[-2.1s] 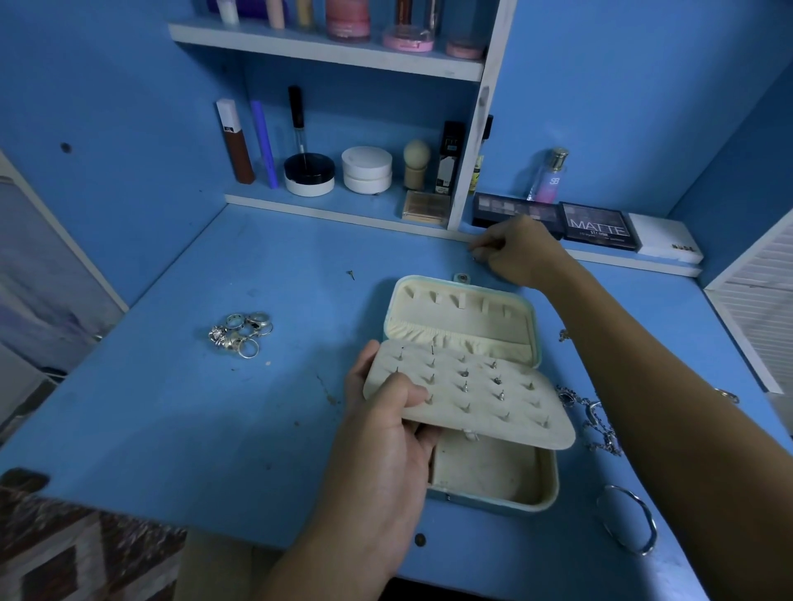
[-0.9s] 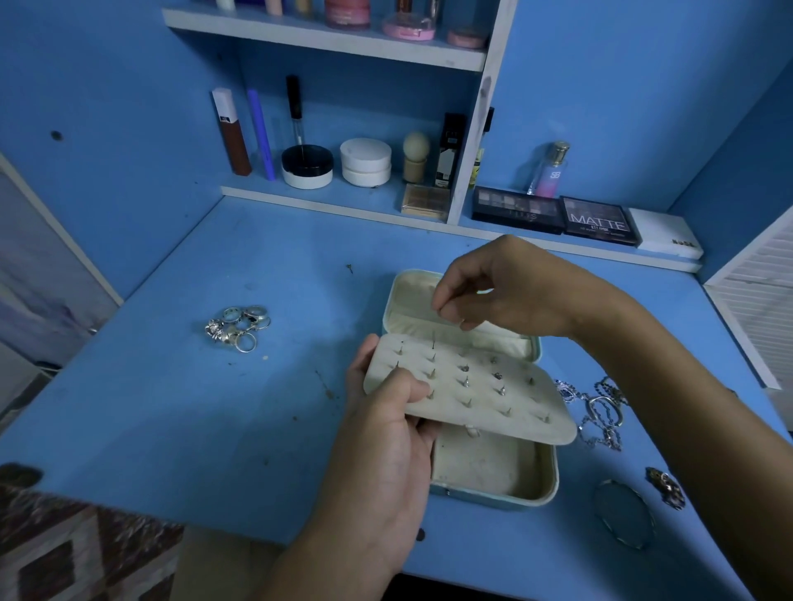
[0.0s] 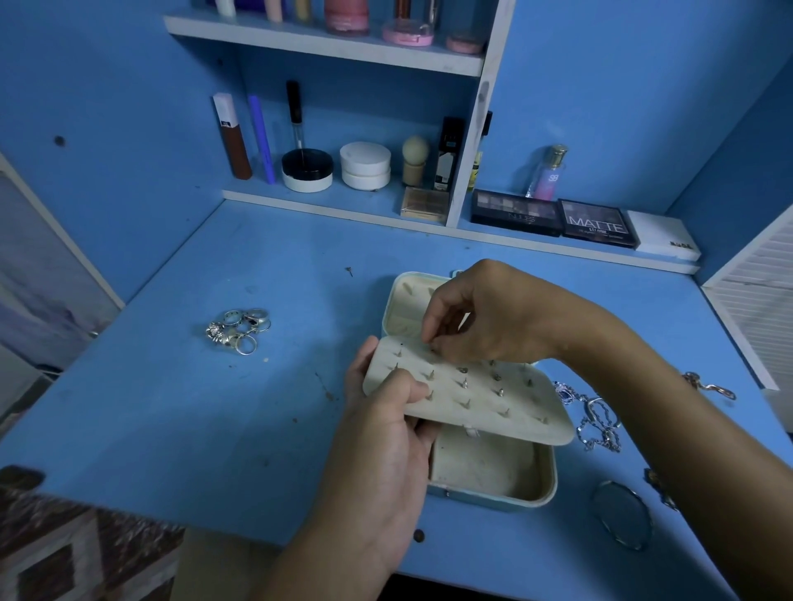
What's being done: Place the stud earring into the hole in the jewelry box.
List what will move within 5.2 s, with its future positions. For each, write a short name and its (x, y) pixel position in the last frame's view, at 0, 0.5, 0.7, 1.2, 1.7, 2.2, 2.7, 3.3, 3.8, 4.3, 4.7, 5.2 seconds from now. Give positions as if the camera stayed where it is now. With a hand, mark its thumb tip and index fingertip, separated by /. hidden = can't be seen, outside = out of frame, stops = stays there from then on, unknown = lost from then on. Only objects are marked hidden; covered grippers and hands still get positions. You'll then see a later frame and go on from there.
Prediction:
cream earring holder panel of the jewelry box: (468, 389) (468, 391) (467, 392) (467, 393) (467, 391) (468, 388) (481, 346) (471, 300) (461, 314) stops
small stud earring: (348, 270) (348, 270) (348, 270) (348, 270) (348, 270) (348, 270) (348, 270) (348, 270) hidden hidden hidden (383, 269)
left hand: (422, 382)/(397, 322) (421, 386)/(397, 324) (420, 385)/(396, 324) (421, 386)/(396, 326) (421, 387)/(399, 324) (427, 373)/(399, 324) (404, 333)/(414, 309) (440, 328)/(412, 293) (364, 256)/(370, 256) (346, 265)/(351, 267) (345, 267)/(352, 271) (378, 271)/(381, 268)
right hand: (436, 348)/(423, 345) (433, 341)/(424, 339) (434, 343)/(426, 343) (430, 346)/(421, 346) (429, 341)/(430, 347) (438, 337)/(433, 337) (515, 323)/(501, 324) (520, 238)/(516, 272) (491, 275)/(487, 288) stops

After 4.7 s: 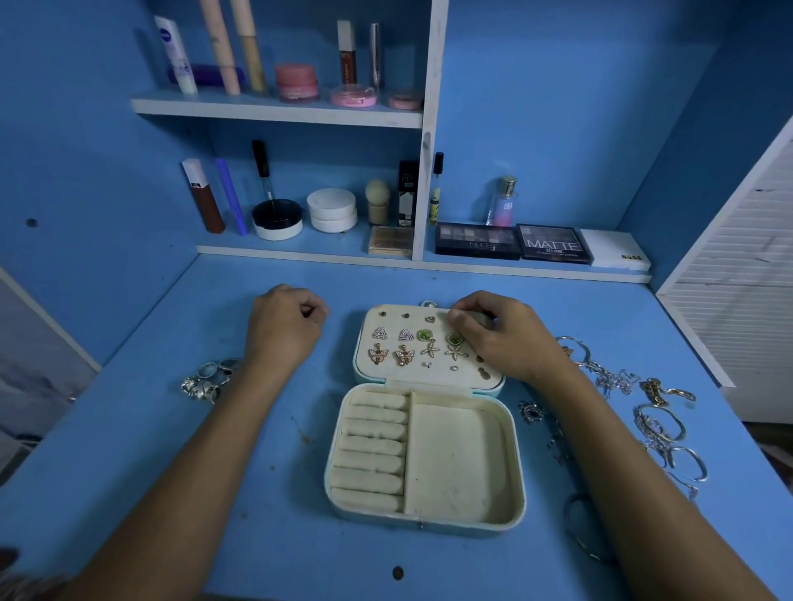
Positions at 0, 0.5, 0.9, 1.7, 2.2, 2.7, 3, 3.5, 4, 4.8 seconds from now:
small stud earring: hidden (349, 309) (371, 351) (379, 360) (378, 359) (376, 358) hidden hidden hidden hidden
left hand: (317, 308)/(324, 311) (345, 311)/(348, 308) (366, 354)/(373, 346) (372, 362)/(379, 352) (371, 361)/(380, 352) (371, 363)/(382, 352) (367, 367)/(367, 359) (370, 371)/(378, 361) (377, 362)/(348, 338) (342, 356)/(356, 360)
right hand: (451, 310)/(451, 316) (452, 309)/(452, 313) (454, 310)/(452, 313) (453, 310)/(451, 312) (453, 310)/(451, 312) (454, 307)/(454, 310) (459, 300)/(457, 302) (461, 299)/(458, 298) (479, 277)/(460, 298) (494, 283)/(456, 325)

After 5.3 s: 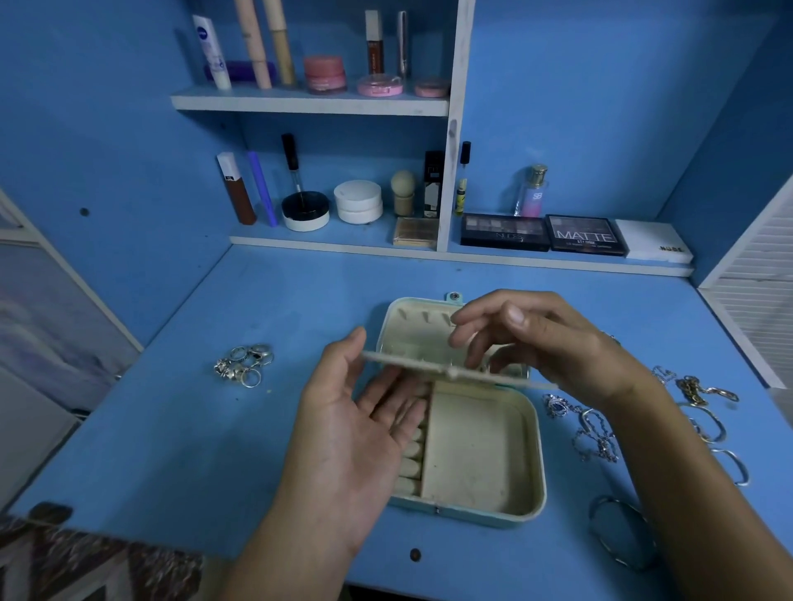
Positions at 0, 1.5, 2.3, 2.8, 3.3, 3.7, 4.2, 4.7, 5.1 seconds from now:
cream earring holder panel of the jewelry box: (456, 372) (450, 412) stops
left hand: (365, 334)/(382, 339) (375, 371)/(399, 357) (378, 390)/(385, 358) (376, 394)/(377, 358) stops
right hand: (501, 302)/(455, 318) (386, 359)/(384, 364) (385, 354)/(388, 363) (431, 257)/(421, 261) (435, 250)/(421, 250) (426, 267)/(422, 270) (413, 297)/(400, 304) (399, 339)/(391, 342) (405, 345)/(395, 347)

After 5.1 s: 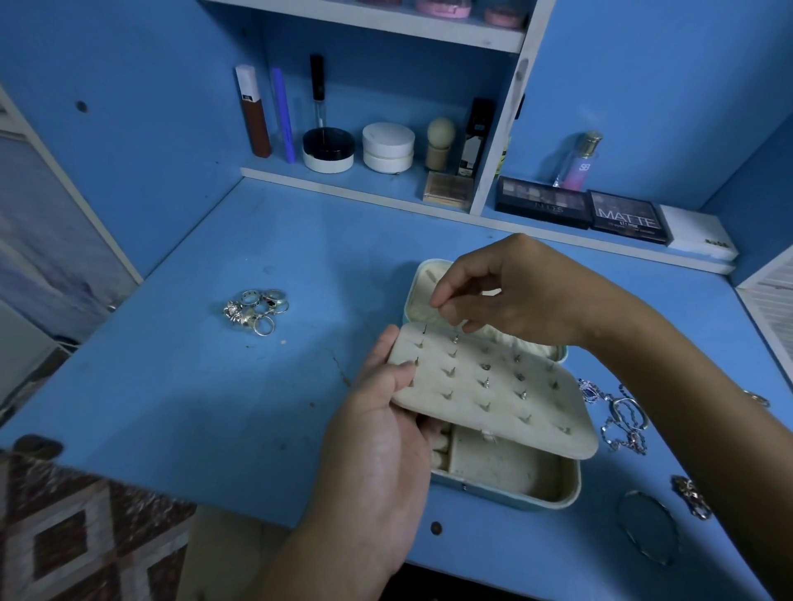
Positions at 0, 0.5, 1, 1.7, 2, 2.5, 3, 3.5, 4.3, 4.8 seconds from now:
cream earring holder panel of the jewelry box: (491, 388) (490, 389) (491, 389) (491, 388) (492, 390) (491, 390) (491, 390) (491, 390) (497, 383) (525, 310)
left hand: (413, 363)/(410, 318) (412, 363)/(409, 317) (413, 364)/(410, 319) (411, 366)/(411, 319) (412, 367)/(412, 320) (412, 366)/(412, 322) (411, 367)/(411, 321) (412, 365)/(410, 318) (409, 353)/(412, 314) (408, 302)/(424, 282)
right hand: (443, 311)/(433, 311) (445, 313)/(433, 310) (432, 316)/(427, 325) (425, 319)/(422, 329) (422, 322)/(421, 333) (422, 320)/(419, 330) (426, 317)/(422, 328) (420, 319)/(417, 329) (446, 313)/(439, 311) (578, 291)/(560, 297)

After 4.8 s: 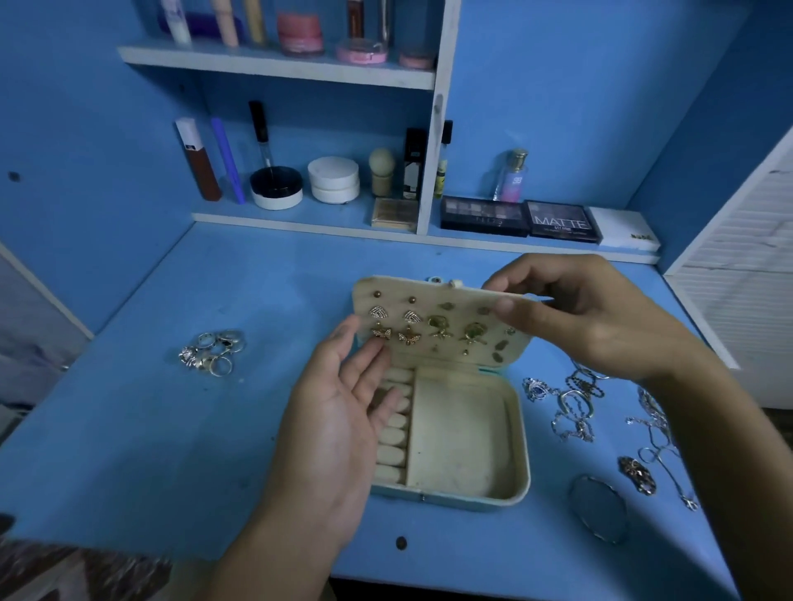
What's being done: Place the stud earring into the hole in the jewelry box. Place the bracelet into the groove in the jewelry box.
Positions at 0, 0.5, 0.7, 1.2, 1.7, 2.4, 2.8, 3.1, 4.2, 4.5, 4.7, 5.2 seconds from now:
cream earring holder panel of the jewelry box: (444, 323) (447, 306) (442, 311) (458, 326) stops
twisted silver bangle: (598, 508) (598, 508) (598, 508) (598, 508) (598, 508) (598, 508) (598, 508) (606, 511) (651, 424) (624, 394) (599, 391) (538, 388)
smooth silver bangle: hidden hidden hidden (582, 349) (582, 349) (582, 349) (582, 349) (584, 361) (592, 349) (554, 334) (504, 362) (441, 409)
left hand: (348, 327)/(365, 306) (361, 271)/(369, 255) (363, 246)/(372, 236) (374, 276)/(390, 279) (385, 270)/(396, 272) (599, 343)/(601, 338) (606, 351)/(608, 343) (605, 345)/(604, 349) (611, 332)/(613, 338) (565, 315)/(572, 322) (516, 344)/(522, 348) (454, 399)/(463, 403)
right hand: (495, 300)/(486, 306) (490, 263)/(478, 273) (483, 271)/(469, 277) (490, 291)/(471, 291) (537, 286)/(518, 287) (661, 410)/(657, 412) (615, 488)/(616, 486) (618, 474)/(615, 481) (688, 411)/(671, 411) (654, 390)/(641, 382) (627, 373)/(608, 367) (550, 368)/(536, 368)

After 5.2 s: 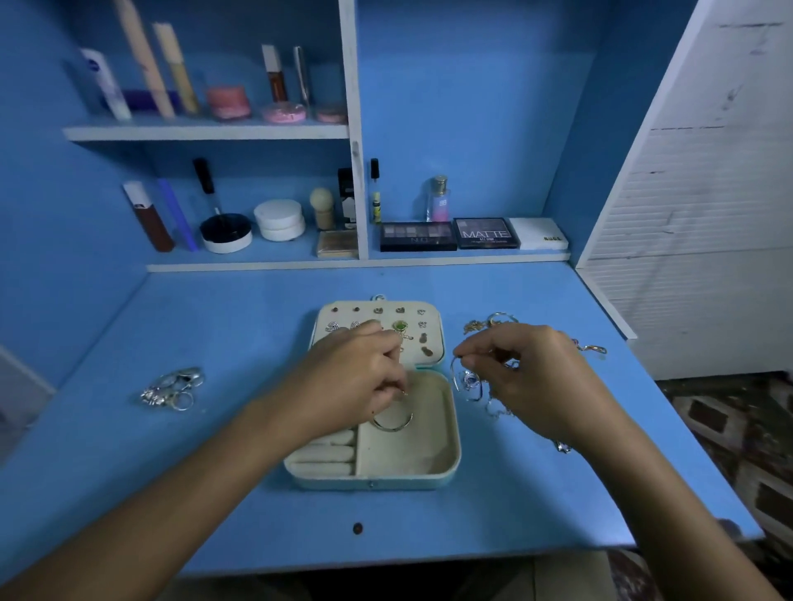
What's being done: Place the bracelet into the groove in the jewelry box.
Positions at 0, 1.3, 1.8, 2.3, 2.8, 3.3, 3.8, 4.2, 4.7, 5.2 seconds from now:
twisted silver bangle: (466, 377) (386, 401) stops
thin silver bangle: (502, 321) (502, 321) (502, 321) (502, 321) (504, 325) (502, 317) (476, 330) (432, 397) (427, 401) (426, 400)
silver cuff bangle: (577, 375) (577, 375) (577, 375) (577, 375) (577, 375) (590, 370) (572, 340) (518, 356) (482, 378) (426, 397)
left hand: (395, 396)/(403, 399) (378, 373)/(374, 372) (375, 374)/(377, 371) (469, 307)/(467, 310) (505, 312)/(503, 312) (494, 299)/(497, 308) (474, 317)/(477, 320) (429, 382)/(439, 384) (414, 381)/(427, 376) (397, 356)/(403, 357)
right hand: (467, 357)/(454, 358) (422, 397)/(404, 391) (431, 388)/(421, 384) (558, 330)/(555, 333) (584, 360)/(587, 363) (598, 354)/(599, 360) (580, 323)/(570, 326) (530, 343)/(517, 338) (487, 361)/(496, 364) (439, 374)/(450, 375)

